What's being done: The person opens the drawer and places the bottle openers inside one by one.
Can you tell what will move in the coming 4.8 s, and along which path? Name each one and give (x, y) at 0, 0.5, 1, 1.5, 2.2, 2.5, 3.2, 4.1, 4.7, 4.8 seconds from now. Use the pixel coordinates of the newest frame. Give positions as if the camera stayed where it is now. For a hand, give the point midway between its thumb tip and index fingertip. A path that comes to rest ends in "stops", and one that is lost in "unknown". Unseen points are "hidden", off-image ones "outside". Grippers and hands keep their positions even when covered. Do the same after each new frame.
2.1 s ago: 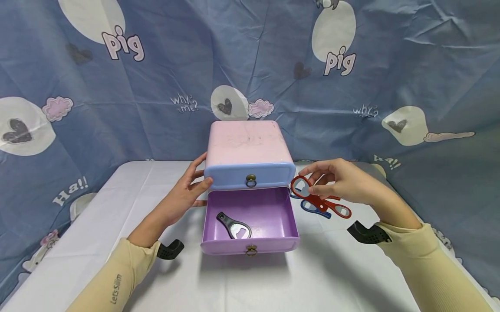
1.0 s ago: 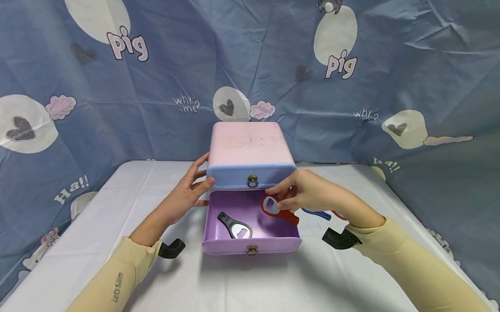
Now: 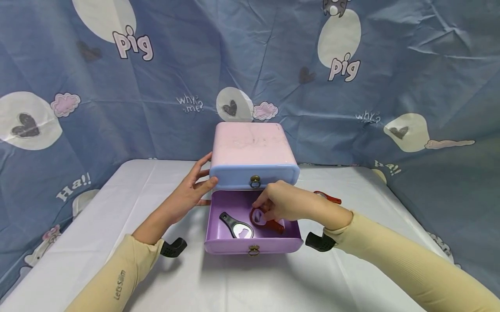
right hand: (253, 216) (247, 216) (252, 213) (260, 205) (284, 191) (296, 183) (311, 173) (322, 176) (321, 182) (320, 184)

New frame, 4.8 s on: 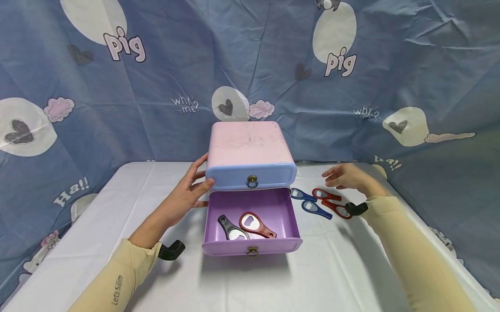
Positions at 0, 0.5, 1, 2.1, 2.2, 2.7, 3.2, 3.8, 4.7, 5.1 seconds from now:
red round-headed bottle opener: (325, 194) (325, 194) (324, 194) (324, 195) (324, 194) (325, 195) (329, 193) (326, 186) (321, 180) (314, 184)
right hand: (319, 181) (315, 186) (314, 191) (314, 194) (314, 194) (317, 192) (320, 189) (317, 181) (312, 172) (304, 176)

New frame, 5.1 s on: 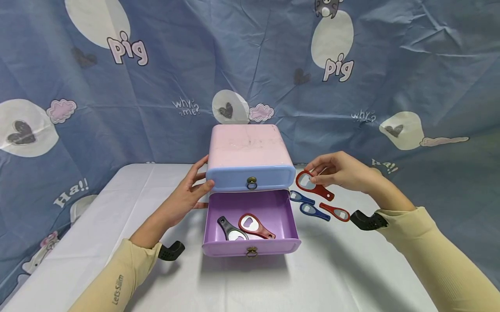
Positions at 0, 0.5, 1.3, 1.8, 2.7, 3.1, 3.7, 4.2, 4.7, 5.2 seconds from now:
red round-headed bottle opener: (312, 185) (310, 190) (295, 206) (282, 214) (272, 219) (266, 219) stops
right hand: (303, 178) (299, 183) (282, 199) (269, 208) (262, 213) (263, 210) (252, 249) (243, 274) (248, 272) (252, 259)

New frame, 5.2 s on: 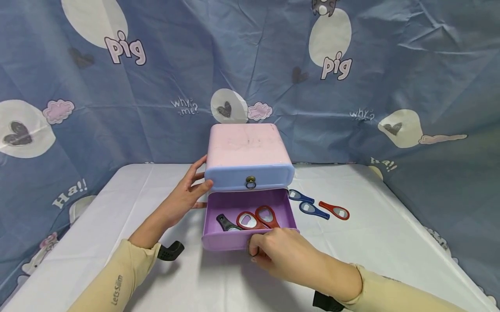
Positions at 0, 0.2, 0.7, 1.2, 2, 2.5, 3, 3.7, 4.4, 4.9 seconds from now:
purple drawer with ring pull: (250, 223) (250, 219) (249, 211) (249, 205) (249, 200) stops
right hand: (252, 259) (251, 253) (250, 228) (248, 217) (246, 213) (248, 218) (248, 230) (249, 239) (244, 241) (248, 231)

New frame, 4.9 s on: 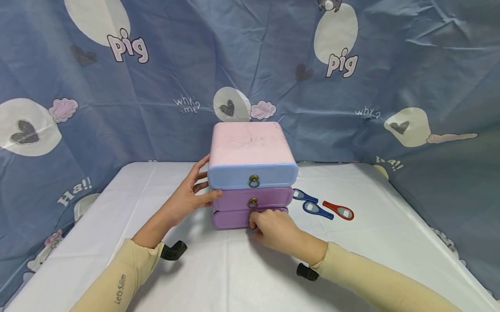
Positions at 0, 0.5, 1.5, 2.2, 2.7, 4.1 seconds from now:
purple drawer with ring pull: (251, 218) (251, 218) (252, 218) (251, 222) (252, 233) (251, 238)
right hand: (251, 231) (252, 227) (250, 229) (251, 239) (251, 262) (268, 258)

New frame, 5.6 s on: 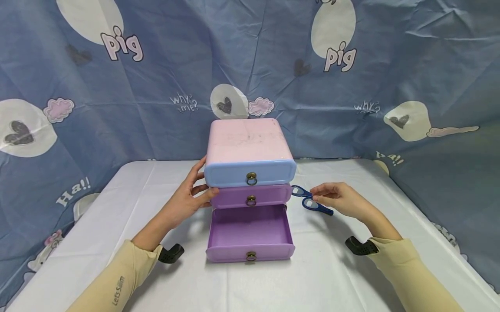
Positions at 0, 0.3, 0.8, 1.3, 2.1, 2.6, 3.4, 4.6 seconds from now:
right hand: (307, 196) (307, 200) (306, 204) (306, 206) (306, 214) (306, 212) (307, 207) (308, 198)

